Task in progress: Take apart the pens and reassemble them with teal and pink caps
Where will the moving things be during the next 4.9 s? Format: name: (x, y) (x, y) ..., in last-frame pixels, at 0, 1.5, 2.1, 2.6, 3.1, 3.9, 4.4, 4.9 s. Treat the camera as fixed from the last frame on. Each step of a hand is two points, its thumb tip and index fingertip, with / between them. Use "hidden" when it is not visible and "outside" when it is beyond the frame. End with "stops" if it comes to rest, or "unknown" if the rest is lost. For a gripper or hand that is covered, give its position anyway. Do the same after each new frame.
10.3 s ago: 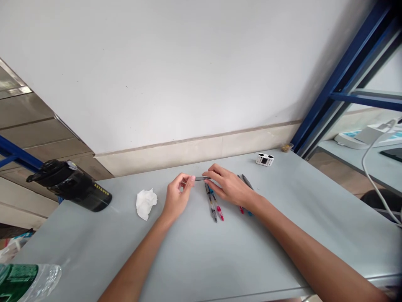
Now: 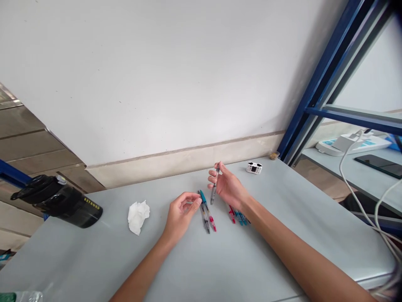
gray pen with clear barrel: (215, 184) (257, 201) (247, 202) stops
gray pen with clear barrel: (204, 214) (199, 208) (196, 196) (199, 207) (191, 195) (183, 193) (190, 196) (194, 195)
left hand: (201, 199)/(200, 198) (205, 210)/(201, 209) (194, 202)/(196, 188) (194, 207)/(202, 203) (187, 192)/(199, 197) (181, 188)/(191, 188) (191, 192)/(188, 194) (190, 191)/(189, 193)
right hand: (220, 161)/(217, 168) (257, 208)/(250, 201) (257, 215)/(248, 202) (264, 210)/(260, 205) (266, 211)/(264, 210) (204, 214)/(203, 212) (198, 199)/(200, 203) (204, 196)/(198, 197)

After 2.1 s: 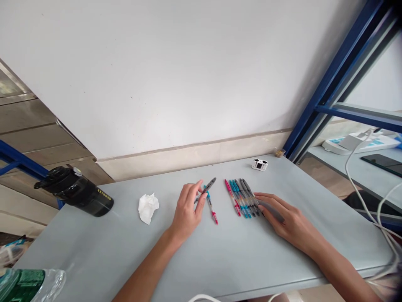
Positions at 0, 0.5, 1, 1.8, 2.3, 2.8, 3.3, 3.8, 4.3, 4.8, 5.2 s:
gray pen with clear barrel: (205, 190) (209, 200) (200, 189) (192, 187) (199, 190) (202, 189) (199, 194) (195, 188) (196, 190) (203, 192) (202, 196)
left hand: (203, 196)/(205, 183) (203, 200)/(212, 197) (196, 187)/(207, 192) (191, 182)/(199, 183) (199, 186)/(197, 189) (199, 185)/(197, 188) (195, 184)/(189, 206) (180, 176)/(179, 202) (188, 180)/(182, 201) (204, 192)/(206, 192) (203, 196)/(207, 194)
right hand: (262, 210)/(253, 198) (269, 205)/(265, 201) (271, 206)/(269, 205) (213, 207)/(211, 205) (206, 194)/(207, 197) (211, 190)/(205, 192) (208, 193)/(205, 193) (214, 186)/(211, 186) (213, 189)/(209, 188) (210, 195)/(206, 193) (210, 196)/(207, 198)

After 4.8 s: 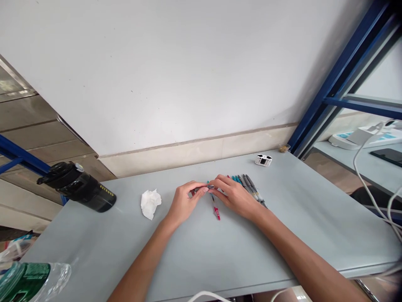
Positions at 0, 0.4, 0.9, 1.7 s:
right hand: (213, 191)/(209, 189) (213, 192)/(211, 194) (213, 191)/(212, 197) (211, 191)/(214, 199)

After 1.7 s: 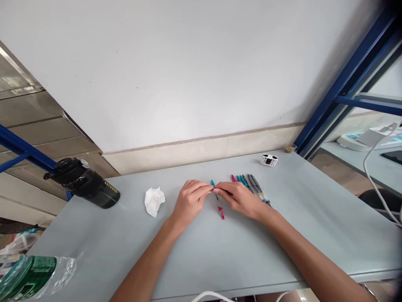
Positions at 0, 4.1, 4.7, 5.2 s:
gray pen with clear barrel: (213, 190) (221, 192) (224, 193) (227, 192)
left hand: (208, 189)/(215, 190) (210, 195)/(218, 194) (213, 197)/(222, 195) (214, 198)/(226, 191)

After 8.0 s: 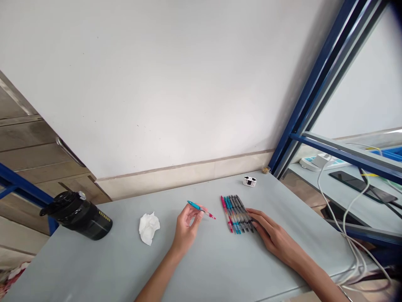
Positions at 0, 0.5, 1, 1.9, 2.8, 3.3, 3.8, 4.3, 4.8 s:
teal and pink pen: (202, 210) (212, 217) (207, 213) (211, 211) (200, 206) (201, 206) (202, 208) (202, 209) (209, 212)
left hand: (203, 212)/(203, 210) (212, 219)/(208, 218) (202, 209)/(201, 212) (202, 210)/(202, 217) (184, 200)/(186, 223) (184, 201)/(186, 223) (186, 201)/(188, 223) (187, 201)/(188, 222) (199, 207)/(199, 223)
right hand: (255, 225)/(246, 214) (223, 227)/(216, 213) (214, 216)/(210, 214) (215, 215)/(209, 211) (220, 209)/(215, 206) (220, 208)/(215, 206) (219, 209)/(214, 208) (218, 211)/(213, 209) (216, 214)/(211, 210)

